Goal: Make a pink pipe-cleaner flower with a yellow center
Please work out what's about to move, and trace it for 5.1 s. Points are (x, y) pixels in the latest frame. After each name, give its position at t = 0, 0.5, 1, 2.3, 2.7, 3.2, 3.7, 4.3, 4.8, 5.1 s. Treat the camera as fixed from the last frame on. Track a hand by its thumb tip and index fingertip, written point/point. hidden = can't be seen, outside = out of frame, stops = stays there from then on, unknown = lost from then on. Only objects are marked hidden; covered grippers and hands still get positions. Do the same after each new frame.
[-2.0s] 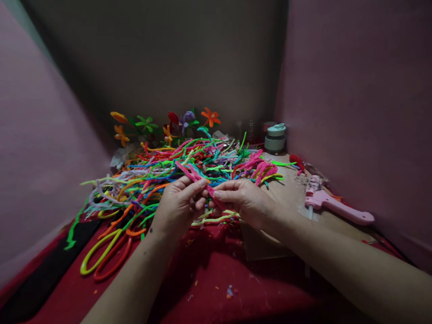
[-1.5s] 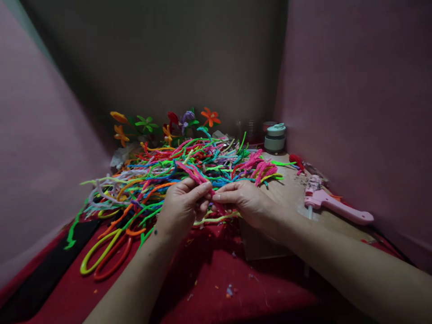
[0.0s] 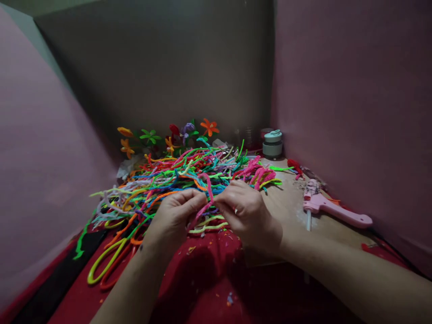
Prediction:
bundle of pink pipe cleaners: (210, 200) (201, 210) (209, 198) (210, 202) (208, 202) (212, 209) (210, 221) (223, 222) (220, 220) (216, 225)
left hand: (207, 199)/(203, 208) (209, 211)/(209, 213) (211, 202)/(207, 213) (208, 206)/(207, 213) (203, 201)/(202, 207) (209, 206)/(208, 214) (213, 203)/(209, 209) (213, 202)/(211, 209) stops
right hand: (219, 203)/(217, 212) (212, 213)/(212, 217) (214, 206)/(213, 214) (217, 203)/(217, 209) (221, 208)/(214, 212) (215, 213)/(216, 219) (220, 209)/(219, 221) (215, 216)/(219, 223) (213, 215)/(214, 220) (214, 212)/(218, 220)

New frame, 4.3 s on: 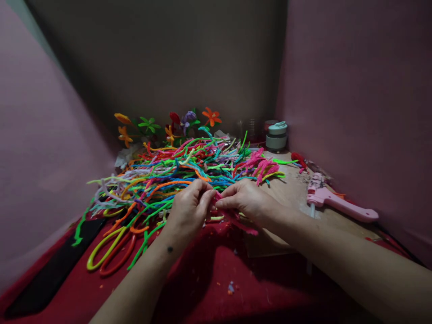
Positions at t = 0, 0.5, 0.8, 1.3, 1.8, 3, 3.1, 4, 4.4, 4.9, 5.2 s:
bundle of pink pipe cleaners: (226, 212) (222, 211) (219, 214) (225, 212) (215, 197) (222, 212) (219, 210) (220, 213) (221, 214) (230, 198) (232, 190)
right hand: (217, 206)/(222, 213) (216, 204)/(216, 210) (217, 202)/(221, 210) (217, 205)/(220, 212) (213, 203)/(220, 215) (214, 202)/(214, 209) (214, 200)/(216, 211) (214, 208)/(220, 215) (214, 207)/(223, 215) (223, 183)/(228, 186) (226, 183)/(230, 185)

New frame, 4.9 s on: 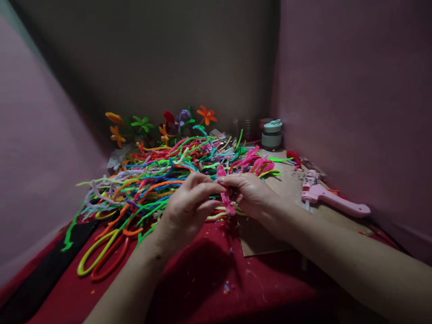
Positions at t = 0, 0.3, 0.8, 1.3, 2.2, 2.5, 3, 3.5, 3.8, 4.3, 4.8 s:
bundle of pink pipe cleaners: (225, 197) (227, 188) (218, 177) (216, 182) (215, 184) (214, 185) (214, 184) (216, 182) (214, 183) stops
left hand: (218, 200)/(224, 192) (222, 206)/(237, 205) (212, 197)/(221, 184) (210, 195)/(215, 193) (210, 198)/(212, 206) (209, 201)/(212, 205) (212, 201)/(217, 207) (212, 192)/(208, 178) (209, 191)/(206, 195) (217, 197)/(209, 203) (218, 198)/(213, 196)
right hand: (218, 182)/(223, 185) (221, 182)/(225, 183) (218, 186)/(224, 193) (216, 191)/(219, 196) (218, 192)/(224, 202) (219, 193)/(226, 203) (217, 194)/(220, 202) (218, 189)/(220, 194) (218, 189)/(219, 195) (213, 186)/(217, 188) (213, 189)/(213, 192)

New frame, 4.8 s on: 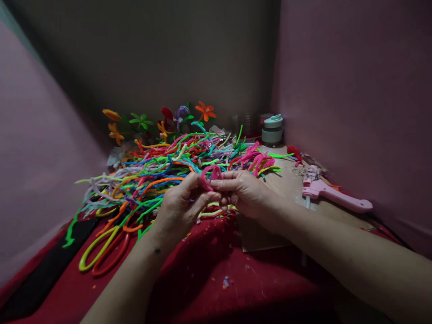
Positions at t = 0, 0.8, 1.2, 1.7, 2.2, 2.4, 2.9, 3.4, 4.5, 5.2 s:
bundle of pink pipe cleaners: (210, 177) (216, 179) (217, 180) (218, 179) (219, 175) (220, 175) (218, 176) (206, 173) (213, 178) (211, 175)
left hand: (215, 195)/(210, 193) (222, 199)/(218, 192) (219, 193)/(216, 196) (216, 199)/(215, 201) (219, 188)/(216, 201) (218, 184)/(216, 192) (217, 184)/(215, 193) (207, 180)/(204, 185) (216, 189)/(212, 197) (211, 186)/(209, 190)
right hand: (210, 186)/(210, 188) (217, 188)/(221, 189) (217, 185)/(221, 185) (218, 183)/(226, 186) (217, 183)/(226, 186) (217, 182)/(228, 186) (212, 183)/(219, 186) (209, 188)/(216, 191) (211, 184)/(217, 187) (212, 180)/(216, 189)

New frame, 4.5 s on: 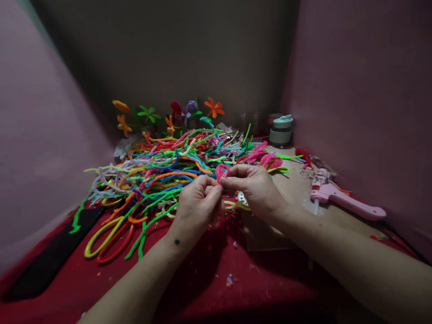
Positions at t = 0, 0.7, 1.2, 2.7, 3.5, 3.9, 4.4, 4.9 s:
left hand: (224, 186)/(220, 193) (219, 182)/(217, 186) (223, 185)/(222, 185) (229, 189)/(224, 188) (226, 190)/(222, 192) (223, 190)/(227, 176) (228, 184)/(225, 190) (228, 188)/(224, 197)
right hand: (220, 181)/(225, 184) (221, 176)/(224, 185) (222, 172)/(223, 177) (217, 181)/(222, 188) (224, 172)/(226, 181) (227, 170)/(228, 175) (226, 171)/(227, 174) (225, 172)/(228, 179)

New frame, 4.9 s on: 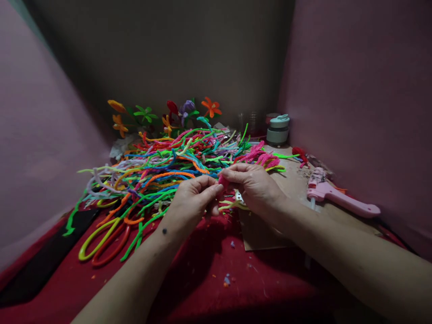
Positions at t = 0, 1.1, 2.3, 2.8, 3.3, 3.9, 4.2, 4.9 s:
bundle of pink pipe cleaners: (223, 179) (221, 212) (223, 181) (222, 177) (216, 174) (218, 174) (219, 175) (213, 172)
left hand: (225, 187)/(221, 196) (214, 192)/(211, 190) (224, 185)/(227, 186) (226, 184)/(221, 192) (220, 182)/(216, 193) (215, 185)/(219, 186) (216, 186)/(219, 189) (215, 178)/(215, 182)
right hand: (222, 171)/(225, 179) (209, 198)/(220, 205) (223, 166)/(228, 172) (221, 169)/(223, 172) (217, 175)/(217, 174) (221, 183)/(222, 183) (220, 183)/(219, 183) (214, 179)/(215, 181)

